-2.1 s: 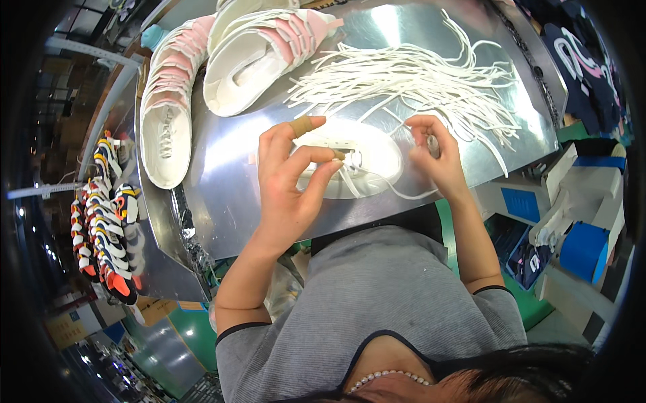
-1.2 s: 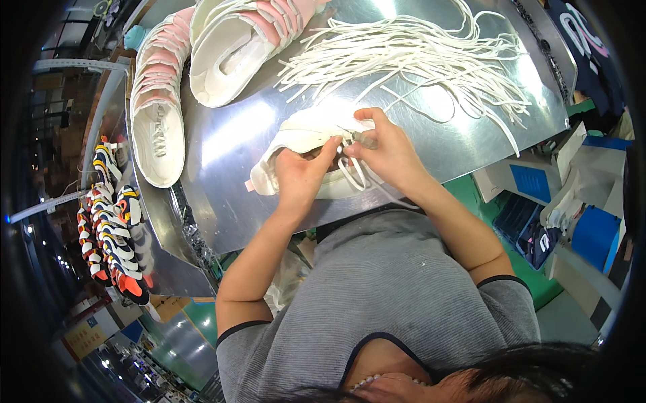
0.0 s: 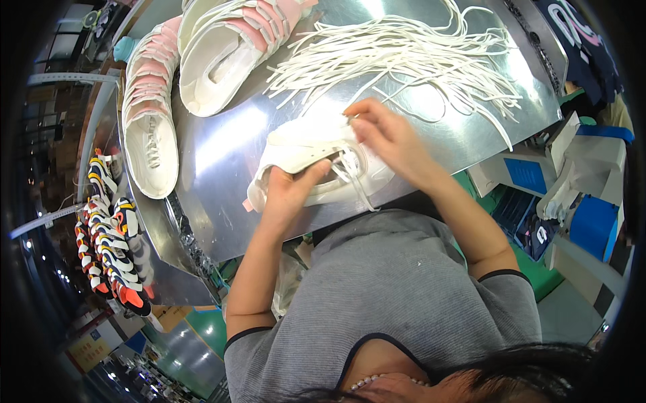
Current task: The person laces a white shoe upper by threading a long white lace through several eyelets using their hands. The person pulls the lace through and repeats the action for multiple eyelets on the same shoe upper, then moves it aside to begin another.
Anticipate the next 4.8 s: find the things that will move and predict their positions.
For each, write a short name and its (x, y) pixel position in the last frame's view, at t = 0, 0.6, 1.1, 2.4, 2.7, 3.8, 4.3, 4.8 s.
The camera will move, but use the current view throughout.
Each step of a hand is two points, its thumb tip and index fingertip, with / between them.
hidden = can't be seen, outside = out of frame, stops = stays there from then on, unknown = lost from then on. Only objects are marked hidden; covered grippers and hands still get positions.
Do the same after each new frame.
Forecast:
white shoe upper: (318, 156) (318, 167) (320, 153) (324, 171) (314, 176) (314, 172) (317, 169) (320, 165)
white shoelace: (349, 167) (299, 174) (343, 160) (342, 171) (340, 183) (337, 183) (331, 188) (342, 158)
small lacing awl: (352, 120) (343, 118) (349, 180) (390, 93) (339, 151) (340, 173) (354, 152) (365, 133)
left hand: (321, 161)/(321, 152) (203, 266)/(185, 255) (329, 177)/(311, 170) (342, 199)/(327, 188) (331, 180)/(302, 157) (322, 178)/(304, 165) (319, 184)/(309, 163) (311, 177)/(298, 158)
right hand: (357, 124)/(352, 117) (342, 123)/(346, 109) (357, 184)/(358, 175) (341, 134)/(325, 114) (324, 163)/(320, 156) (345, 178)/(352, 174) (330, 173)/(333, 166) (362, 140)/(365, 133)

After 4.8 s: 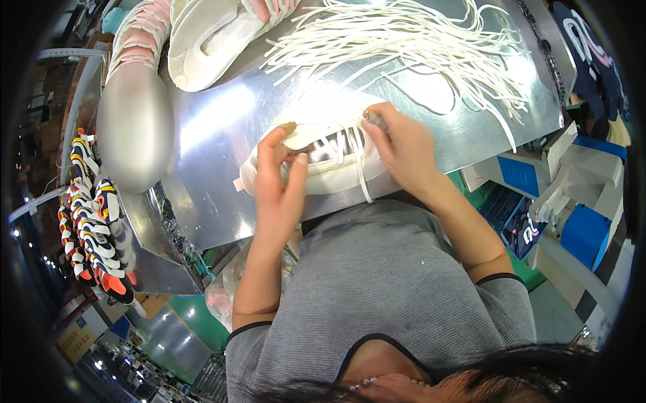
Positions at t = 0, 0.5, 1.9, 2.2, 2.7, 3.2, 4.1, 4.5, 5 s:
white shoe upper: (321, 149) (335, 128) (334, 127) (336, 134) (323, 146) (334, 152) (333, 171) (327, 169) (323, 162)
white shoelace: (345, 143) (363, 134) (358, 134) (357, 145) (339, 167) (354, 181) (357, 183) (346, 180) (345, 177)
small lacing awl: (371, 119) (393, 166) (380, 160) hidden hidden hidden (476, 9) (359, 146) (365, 157)
left hand: (309, 162)/(297, 140) (353, 171)/(343, 162) (355, 157)/(342, 154) (356, 167)/(348, 160) (346, 182)/(345, 179) (347, 188)/(347, 183) (350, 199)/(328, 140) (337, 167)/(315, 135) (336, 167)/(317, 141)
right hand: (368, 126)/(371, 118) (372, 176)/(371, 175) (382, 167)/(388, 162) (365, 162)/(371, 159) (365, 175)/(357, 160) (455, 49)/(436, 20) (451, 38)/(444, 30) (339, 158)/(339, 151) (365, 166)/(371, 161)

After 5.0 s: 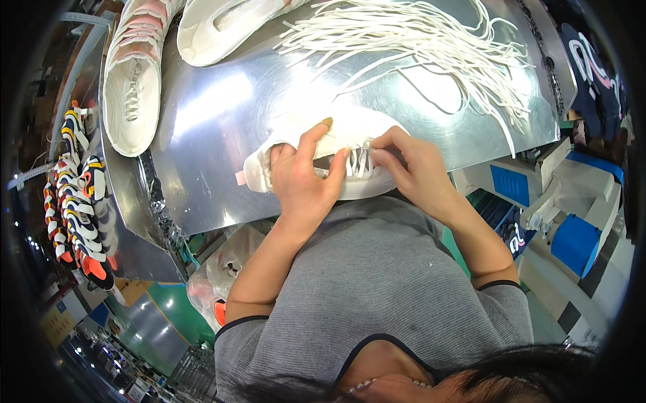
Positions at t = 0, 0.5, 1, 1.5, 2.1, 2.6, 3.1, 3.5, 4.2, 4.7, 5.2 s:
white shoelace: (358, 161) (358, 161) (347, 151) (361, 152) (350, 154) (349, 149) (356, 152) (356, 152) (361, 157) (365, 159) (364, 168)
small lacing awl: (376, 145) (383, 149) (380, 170) (376, 195) (359, 190) (357, 188) (358, 176) (373, 178) (414, 132) (400, 138) (381, 134)
left hand: (344, 154)/(328, 125) (327, 157)/(314, 127) (341, 158)/(328, 126) (334, 137)/(332, 115) (329, 182)/(324, 162) (332, 179)/(324, 162) (333, 178)/(327, 163) (339, 186)/(341, 166) (329, 173)/(324, 155) (350, 159)/(326, 116) (342, 168)/(323, 107)
right hand: (375, 154)/(380, 150) (375, 157)/(375, 140) (364, 159)/(354, 147) (361, 184)/(350, 178) (363, 177)/(347, 169) (361, 184)/(341, 161) (364, 184)/(371, 174) (371, 178)/(376, 168) (398, 132)/(398, 124) (385, 138)/(388, 129) (374, 139)/(378, 129)

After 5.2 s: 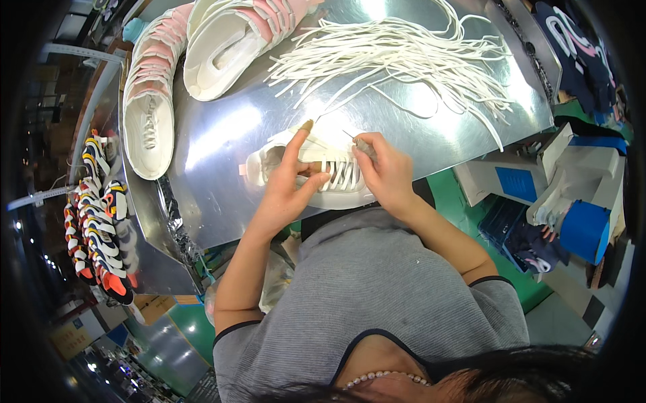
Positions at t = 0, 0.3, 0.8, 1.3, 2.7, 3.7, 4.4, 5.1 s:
white shoe upper: (318, 166) (321, 165) (325, 168) (314, 164) (142, 104) (151, 96) stops
white shoelace: (341, 175) (343, 173) (340, 175) (337, 165) (146, 106) (149, 113) stops
small lacing awl: (363, 146) (367, 145) (360, 180) (360, 180) (301, 131) (365, 148) (346, 144) (335, 159)
white shoe upper: (228, 52) (228, 52) (228, 52) (228, 52) (228, 52) (288, 145) (298, 145) (296, 163)
white shoelace: hidden hidden hidden hidden hidden (363, 181) (332, 159) (327, 169)
left hand: (328, 179)/(308, 127) (314, 195)/(310, 140) (308, 194)/(306, 168) (304, 209)/(281, 192) (177, 96)/(172, 80) (271, 154)/(264, 138) (302, 149)/(318, 134) (313, 157)/(314, 148)
right hand: (357, 151)/(360, 142) (358, 151)/(361, 142) (353, 179)/(353, 169) (356, 186)/(351, 176) (308, 135)/(306, 127) (355, 157)/(353, 162) (328, 153)/(338, 136) (341, 165)/(343, 157)

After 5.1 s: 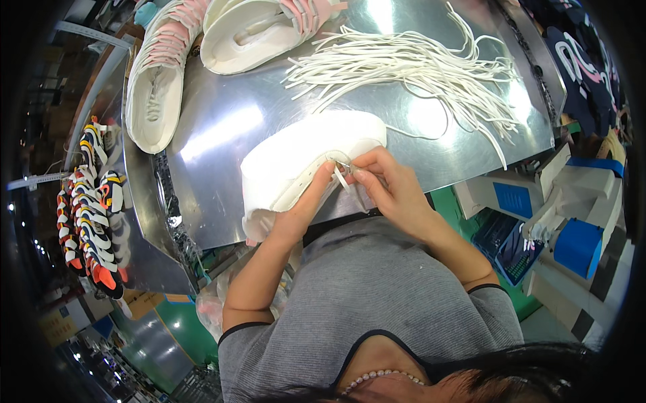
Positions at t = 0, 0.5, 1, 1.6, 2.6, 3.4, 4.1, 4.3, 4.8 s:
small lacing awl: (350, 168) (380, 140) (369, 139) (414, 198) (358, 168) (394, 114) (395, 126) (395, 131) (389, 140)
white shoe upper: (308, 169) (301, 160) (284, 133) (308, 142) (317, 150) (303, 147) (317, 153) (315, 156) (308, 160)
white shoelace: (341, 177) (338, 176) (338, 176) (402, 190) (357, 148) (363, 202) (328, 194) (341, 184) (336, 181)
left hand: (328, 165)/(328, 156) (314, 162)/(324, 158) (302, 161)/(298, 149) (310, 164)/(307, 146) (333, 155)/(325, 158) (316, 186)/(323, 181) (345, 159)/(347, 162) (335, 153)/(335, 151) (334, 153)/(335, 149)
right hand: (356, 175)/(358, 167) (368, 157)/(371, 133) (348, 145)/(353, 135) (393, 208)/(392, 198) (360, 172)/(363, 169) (389, 123)/(385, 108) (373, 136)/(379, 119) (374, 136)/(380, 127) (368, 148)/(375, 148)

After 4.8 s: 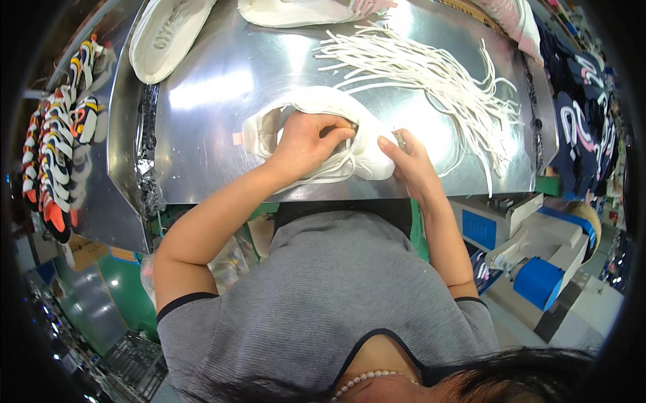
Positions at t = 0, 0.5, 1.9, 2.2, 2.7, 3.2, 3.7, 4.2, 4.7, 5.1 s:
small lacing awl: (400, 139) (422, 130) (385, 118) (429, 118) (355, 113) (357, 126) (358, 118) (359, 109) (362, 128) (365, 144)
white shoe upper: (321, 133) (346, 123) (325, 120) (339, 116) (302, 131) (312, 126) (323, 123) (320, 127) (316, 129) (332, 122)
white shoelace: (338, 163) (260, 114) (318, 136) (353, 138) (343, 151) (349, 158) (351, 166) (356, 158) (327, 123) (363, 146)
left hand: (346, 135)/(346, 132) (130, 142)/(130, 137) (293, 122)/(295, 124) (334, 110)/(333, 109) (307, 132)/(303, 128) (330, 122)/(326, 120) (335, 130)/(334, 123) (342, 138)/(335, 116) (243, 182)/(230, 176) (331, 150)/(325, 141)
right hand: (379, 139)/(382, 142) (398, 126)/(405, 115) (369, 117)/(369, 111) (409, 114)/(399, 109) (340, 118)/(342, 106) (346, 131)/(353, 115) (348, 136)/(354, 129) (364, 113)/(360, 102) (359, 102)/(364, 92) (367, 150)/(370, 138)

